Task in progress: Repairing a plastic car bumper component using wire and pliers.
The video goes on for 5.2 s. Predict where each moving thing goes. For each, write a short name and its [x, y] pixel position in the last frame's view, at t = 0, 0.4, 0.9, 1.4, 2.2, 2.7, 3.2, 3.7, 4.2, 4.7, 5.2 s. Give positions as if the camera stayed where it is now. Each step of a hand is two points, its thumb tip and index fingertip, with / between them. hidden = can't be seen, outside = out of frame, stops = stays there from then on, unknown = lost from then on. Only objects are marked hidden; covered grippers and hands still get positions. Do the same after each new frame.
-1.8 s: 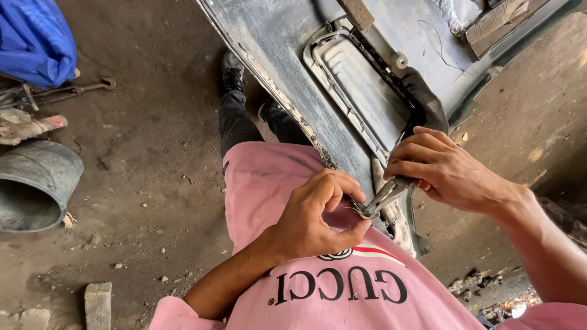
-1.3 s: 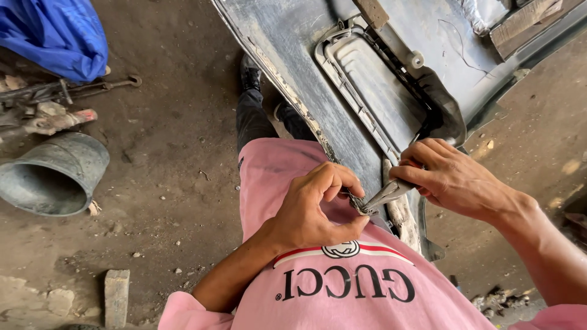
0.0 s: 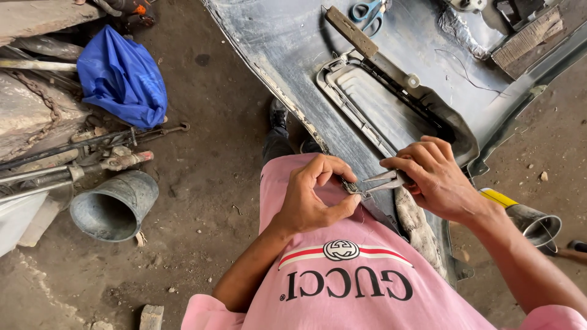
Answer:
red-handled needle-nose pliers: [400, 178] [400, 177] [401, 175] [399, 171] [396, 164] [397, 167] [402, 190] [399, 165] [399, 161] [409, 159] [411, 167]
thin metal wire: [360, 206] [367, 211] [373, 213] [385, 224] [381, 201] [332, 189] [285, 177] [274, 193] [290, 188] [286, 234] [280, 254]
left hand: [355, 199]/[332, 182] [359, 201]/[347, 181] [364, 201]/[342, 186] [370, 201]/[361, 179] [391, 204]/[374, 202] [372, 182]/[350, 175] [366, 178]/[342, 163] [375, 191]/[344, 175] [380, 188]/[349, 174] [380, 195]/[352, 187] [372, 195]/[340, 193]
right hand: [404, 184]/[384, 160] [401, 180]/[380, 160] [407, 182]/[388, 157] [380, 196]/[384, 184] [378, 193]/[384, 169] [376, 188]/[388, 170] [378, 192]/[400, 177] [375, 192]/[383, 169] [374, 190]/[386, 166] [379, 181]/[397, 160] [383, 198]/[400, 170]

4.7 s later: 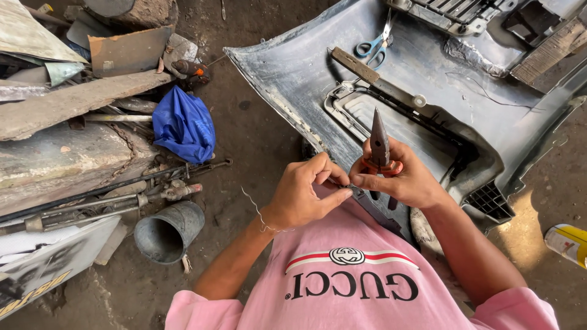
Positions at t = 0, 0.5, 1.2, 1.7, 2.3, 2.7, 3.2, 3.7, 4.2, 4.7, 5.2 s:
red-handled needle-nose pliers: [381, 159] [379, 165] [363, 163] [362, 183] [382, 163] [384, 172] [378, 168] [376, 166] [385, 174] [385, 183] [384, 189]
thin metal wire: [263, 223] [259, 240] [263, 243] [249, 221] [255, 189] [262, 202] [276, 208] [276, 204] [275, 206] [274, 211] [270, 216]
left hand: [350, 191]/[318, 183] [344, 192]/[312, 190] [345, 192]/[312, 193] [340, 198]/[332, 170] [338, 192]/[312, 168] [342, 192]/[314, 170] [343, 191]/[321, 169] [341, 190]/[317, 169] [339, 190]/[318, 170] [339, 185]/[329, 170] [340, 189]/[329, 174]
right hand: [356, 181]/[371, 161] [357, 195]/[368, 168] [353, 186]/[343, 155] [362, 199]/[356, 169] [383, 173]/[365, 156] [395, 179]/[367, 161] [396, 165]/[359, 158] [394, 158]/[353, 155] [402, 173]/[364, 158] [395, 188]/[373, 170] [389, 196]/[377, 176]

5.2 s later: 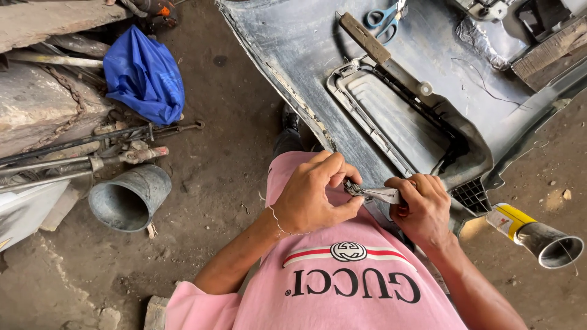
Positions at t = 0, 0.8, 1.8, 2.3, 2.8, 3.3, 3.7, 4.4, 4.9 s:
red-handled needle-nose pliers: [393, 196] [395, 192] [428, 196] [393, 203] [397, 194] [395, 200] [393, 188] [387, 214] [391, 218]
thin metal wire: [278, 224] [261, 251] [265, 248] [267, 247] [272, 249] [273, 250] [272, 246] [269, 236] [266, 233]
left hand: [359, 201]/[350, 183] [361, 195]/[332, 186] [359, 201]/[323, 194] [359, 202]/[325, 195] [359, 199]/[333, 195] [359, 199]/[331, 196] [360, 199]/[328, 192] [359, 200]/[329, 186] [357, 202]/[327, 185]
right hand: [397, 203]/[390, 183] [396, 198]/[394, 183] [398, 196]/[401, 189] [384, 211]/[371, 193] [367, 203]/[370, 193] [381, 206]/[373, 191] [373, 198]/[370, 183] [377, 210]/[367, 195] [389, 226]/[368, 196]

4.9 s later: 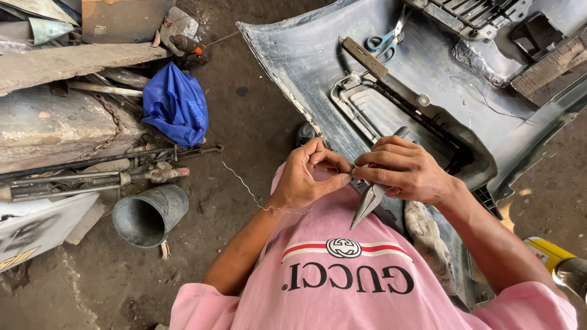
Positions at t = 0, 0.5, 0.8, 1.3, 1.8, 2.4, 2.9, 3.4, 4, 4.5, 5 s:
red-handled needle-nose pliers: [377, 191] [377, 183] [396, 172] [374, 178] [363, 198] [342, 190] [355, 228] [321, 149] [376, 114] [381, 108] [398, 93]
thin metal wire: [263, 208] [263, 211] [263, 210] [261, 211] [258, 211] [248, 208] [240, 199] [267, 159] [255, 148] [288, 147] [308, 160]
left hand: [346, 180]/[318, 165] [344, 182]/[312, 167] [345, 183]/[313, 166] [345, 182]/[313, 166] [345, 185]/[309, 170] [333, 190]/[307, 176] [325, 182]/[294, 170] [260, 163]/[259, 171] [257, 161]/[263, 155] [297, 164]/[306, 156] [370, 152]/[369, 139]
right hand: [377, 200]/[354, 171] [373, 189]/[356, 173] [372, 180]/[368, 170] [363, 187]/[360, 173] [358, 205]/[348, 174] [342, 204]/[350, 187] [345, 247]/[346, 241] [308, 158]/[304, 139] [373, 125]/[381, 106] [374, 117]/[383, 97] [372, 140]/[372, 133]

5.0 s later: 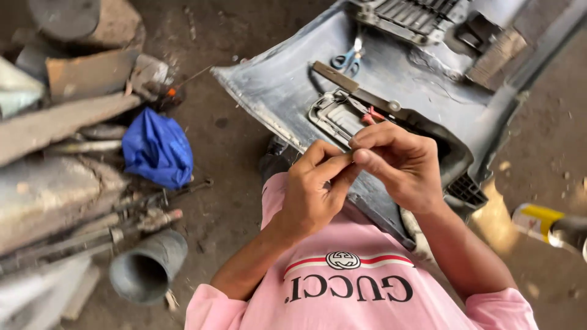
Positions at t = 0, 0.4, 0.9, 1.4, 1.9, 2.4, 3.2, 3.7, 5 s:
thin metal wire: [305, 185] [323, 191] [346, 198] [343, 195] [348, 196] [348, 192] [349, 189] [347, 187] [339, 176]
left hand: [361, 167]/[357, 156] [345, 182]/[357, 170] [331, 188]/[338, 190] [335, 182]/[340, 183] [341, 182]/[347, 185] [342, 179]/[348, 182] [338, 181]/[344, 185] [336, 180]/[345, 185] [329, 172]/[330, 173]
right hand: [360, 156]/[358, 149] [467, 231]/[466, 224] [343, 216]/[350, 208] [347, 206]/[350, 204] [350, 207]/[353, 205] [350, 202]/[351, 201] [348, 197]/[351, 195] [346, 193]/[349, 193] [339, 179]/[347, 176]

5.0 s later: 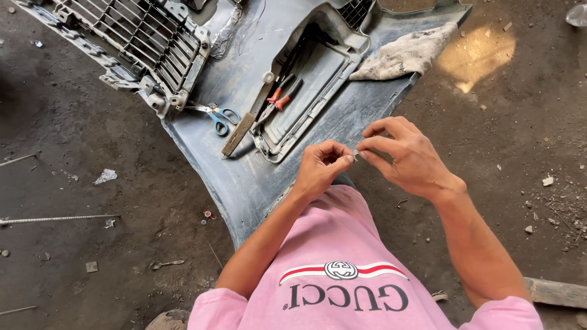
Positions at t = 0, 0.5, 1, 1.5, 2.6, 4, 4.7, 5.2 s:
thin metal wire: [358, 152] [358, 149] [353, 155] [345, 163] [342, 167] [355, 148] [435, 150] [435, 148]
left hand: [350, 159]/[351, 158] [347, 150]/[354, 148] [344, 152]/[349, 153] [342, 152]/[347, 153] [342, 154]/[349, 155] [348, 147]/[351, 145] [353, 156]/[350, 146] [349, 157]/[349, 148]

